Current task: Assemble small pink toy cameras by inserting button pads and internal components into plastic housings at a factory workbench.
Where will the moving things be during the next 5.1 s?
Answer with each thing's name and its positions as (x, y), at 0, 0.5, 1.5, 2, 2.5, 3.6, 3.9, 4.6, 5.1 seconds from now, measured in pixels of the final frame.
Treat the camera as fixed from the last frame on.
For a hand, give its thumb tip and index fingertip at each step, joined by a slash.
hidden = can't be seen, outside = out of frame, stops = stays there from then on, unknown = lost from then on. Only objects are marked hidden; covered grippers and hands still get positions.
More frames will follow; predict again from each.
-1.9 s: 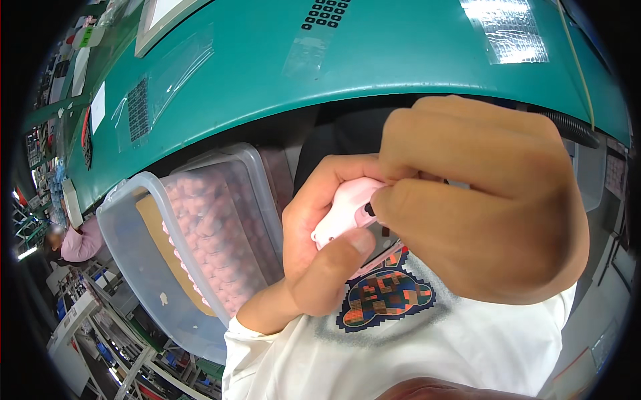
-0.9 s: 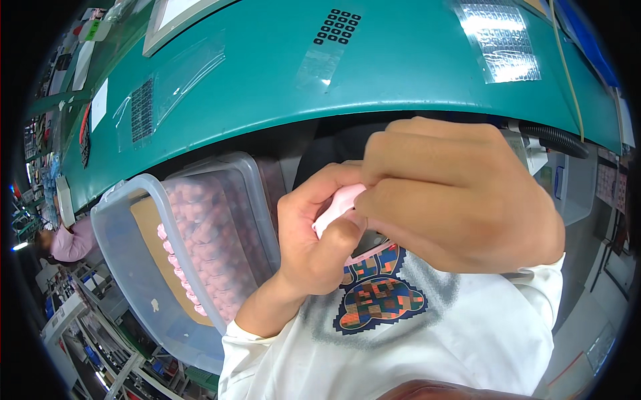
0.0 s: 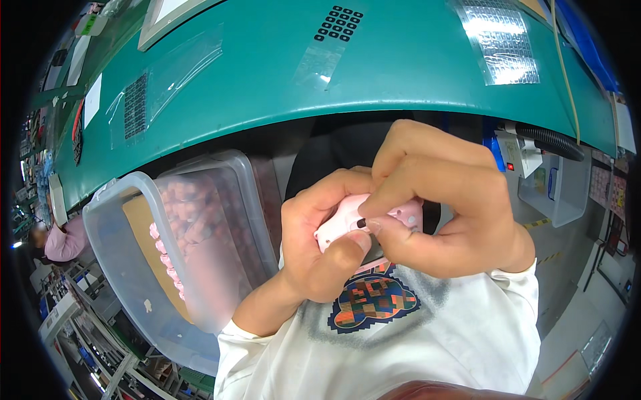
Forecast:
pink toy camera: (365, 228) (361, 221) outside hidden hidden hidden outside stops
clear strip of black stickers: (333, 39) (333, 39) (333, 39) (337, 34) (324, 80) (321, 103) (338, 102) (337, 84) (331, 63)
small black sticker: (362, 223) (351, 200) hidden hidden hidden hidden hidden hidden hidden
small black sticker: hidden hidden hidden hidden hidden (325, 101) (327, 86) (331, 73) (332, 71)
left hand: (364, 247)/(390, 197) (345, 235)/(380, 175) outside outside (312, 148)/(315, 147) (328, 118)/(338, 106) (331, 101)/(342, 92) (343, 84)/(353, 75) (341, 90)/(351, 83)
right hand: (389, 222)/(377, 221) (391, 145)/(387, 133) (352, 80)/(350, 60) (339, 96)/(345, 65) (354, 111)/(340, 86) (339, 110)/(330, 100) (339, 98)/(334, 87) (341, 84)/(336, 73) (345, 80)/(342, 71)

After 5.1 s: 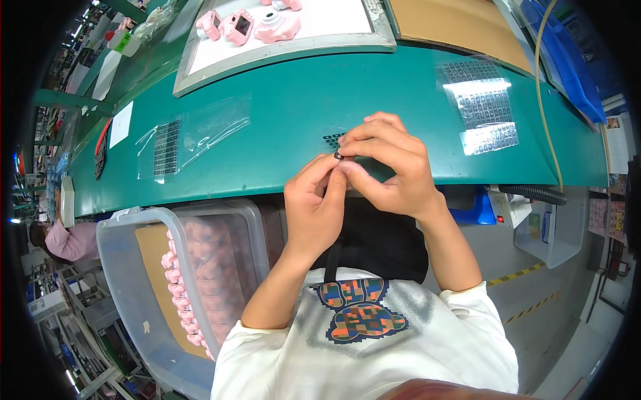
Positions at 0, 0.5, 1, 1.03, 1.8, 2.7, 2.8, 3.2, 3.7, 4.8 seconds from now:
pink toy camera: hidden hidden hidden hidden hidden (144, 285) (144, 285) (170, 257) (135, 272) (455, 236)
clear strip of black stickers: (339, 148) (337, 147) (348, 129) stops
small black sticker: (339, 156) (346, 154) (355, 156) (355, 159) (335, 228) (333, 185) (336, 182) (345, 183) (340, 183) (493, 231)
left hand: (345, 170)/(353, 164) (350, 172)/(356, 163) (318, 157)/(313, 139) (320, 162)/(316, 143) (324, 229)/(347, 213) (196, 295)/(207, 292) (147, 276)/(149, 271) (180, 250)/(171, 261) (139, 271)/(133, 252) (384, 241)/(422, 211)
right hand: (348, 163)/(347, 157) (352, 165)/(352, 159) (362, 161)/(362, 158) (361, 163)/(361, 160) (340, 226)/(338, 230) (335, 193)/(328, 186) (336, 190)/(330, 184) (346, 190)/(341, 183) (344, 190)/(339, 184) (489, 236)/(494, 227)

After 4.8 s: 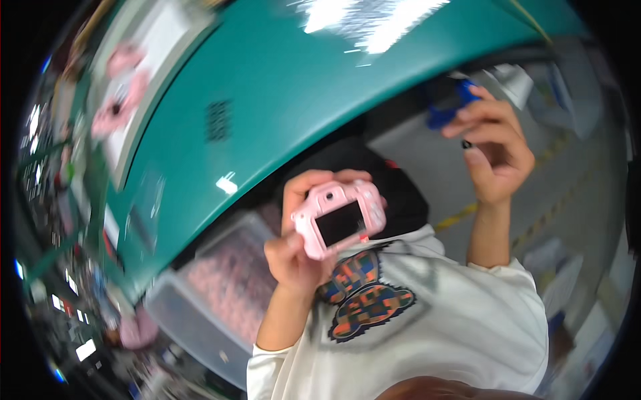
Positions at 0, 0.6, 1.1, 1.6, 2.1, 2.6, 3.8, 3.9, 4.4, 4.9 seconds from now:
pink toy camera: (339, 218) (428, 95) (424, 90) (440, 172) (411, 196) (402, 199) (397, 227) (398, 226) (335, 212) (147, 31)
small black sticker: (467, 144) (535, 160) (524, 152) (467, 156) (419, 184) hidden hidden hidden (333, 204) hidden
left hand: (287, 240)/(337, 171) (416, 83)/(422, 82) (412, 74)/(419, 74) (426, 161)/(450, 139) (405, 201)/(427, 155) (404, 203)/(416, 161) (400, 222)/(399, 182) (397, 222)/(398, 184) (335, 211)/(302, 155) (231, 172)/(187, 160)
right hand: (464, 152)/(464, 138) (529, 163)/(533, 153) (518, 157)/(522, 147) (470, 161)/(474, 153) (438, 187)/(434, 187) (430, 194)/(428, 198) (408, 225)/(392, 213) (408, 227)/(391, 216) (374, 218)/(349, 190) (162, 25)/(162, 9)

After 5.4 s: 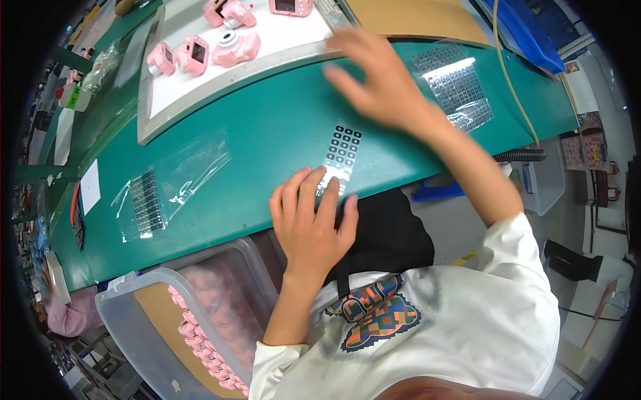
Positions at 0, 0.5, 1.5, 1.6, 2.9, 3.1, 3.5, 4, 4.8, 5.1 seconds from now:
pink toy camera: hidden hidden hidden hidden (189, 357) (188, 341) (188, 325) (180, 328) (393, 363) (431, 333)
clear strip of black stickers: (340, 158) (346, 197) (362, 191) (360, 189) (337, 128) stops
small black sticker: hidden hidden (376, 196) (376, 194) hidden hidden (380, 188) (372, 188) (433, 193) (453, 196)
left hand: (346, 198)/(334, 185) (348, 221)/(347, 207) (365, 207)/(374, 202) (366, 205)/(376, 201) (312, 171)/(285, 153) (174, 310)/(165, 302) (195, 320)/(184, 324) (187, 320)/(168, 326) outside/(407, 299) (392, 391)/(449, 292)
right hand: (329, 75)/(326, 51) (363, 205)/(346, 180) (379, 203)/(378, 200) (379, 202)/(378, 197) (420, 158)/(418, 151) (399, 175)/(397, 171) (382, 193)/(379, 189) (376, 192)/(373, 188) (430, 197)/(433, 191) (448, 202)/(452, 196)

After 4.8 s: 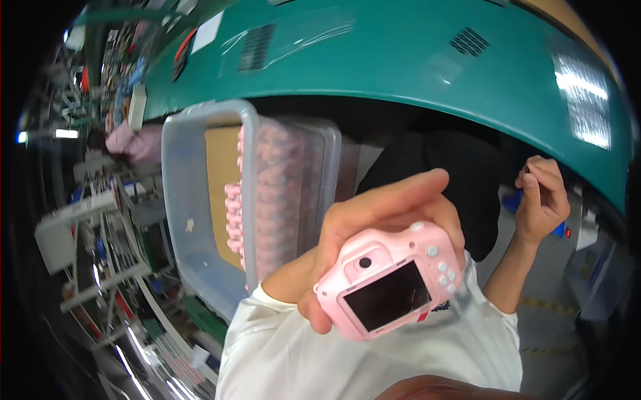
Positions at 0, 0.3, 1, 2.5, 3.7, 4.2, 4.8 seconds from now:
pink toy camera: (387, 282) (456, 282) (465, 271) (541, 185) (535, 238) (530, 238) (529, 235)
small black sticker: (527, 170) (542, 194) (544, 197) (567, 267) (544, 230) stops
left hand: (321, 343)/(455, 194) (357, 312)/(500, 236) (362, 275)/(505, 234) (544, 168)/(542, 176) (527, 228)/(552, 222) (522, 242)/(551, 231) (526, 241)/(552, 231)
right hand: (523, 174)/(529, 167) (535, 197)/(541, 191) (537, 200)/(545, 194) (568, 267)/(572, 265) (545, 241)/(550, 240) (543, 247)/(546, 248) (543, 247)/(545, 247)

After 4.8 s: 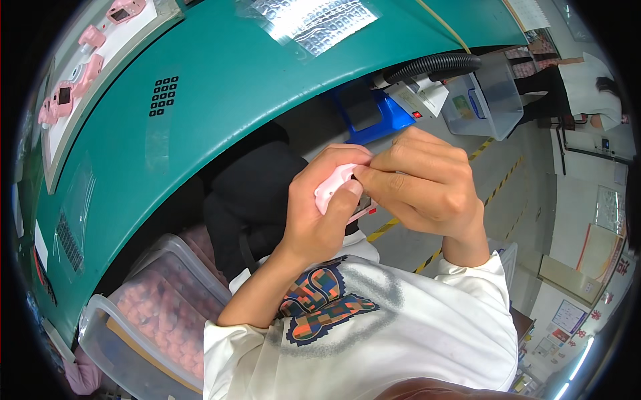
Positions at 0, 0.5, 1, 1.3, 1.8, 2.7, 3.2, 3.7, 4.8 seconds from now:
pink toy camera: (344, 193) (329, 192) (338, 199) (339, 201) (319, 204) (125, 20) (118, 29) stops
clear strip of black stickers: (161, 111) (161, 111) (161, 111) (161, 111) (161, 111) (161, 111) (171, 133) (180, 173) (165, 157)
small black sticker: (354, 177) (336, 177) (339, 188) (339, 189) (320, 190) (118, 13) hidden hidden hidden
left hand: (351, 196)/(369, 157) (333, 189)/(353, 157) (337, 203)/(354, 168) (341, 204)/(354, 168) (320, 213)/(341, 173) (98, 221)/(86, 179) (206, 191)/(184, 163) (198, 212)/(196, 199) (145, 156)/(160, 141)
right hand: (372, 183)/(372, 183) (356, 184)/(348, 178) (358, 192)/(351, 180) (354, 193)/(351, 184) (336, 191)/(332, 188) (131, 18)/(127, 11) (171, 110)/(164, 99) (198, 182)/(185, 169) (170, 147)/(155, 143)

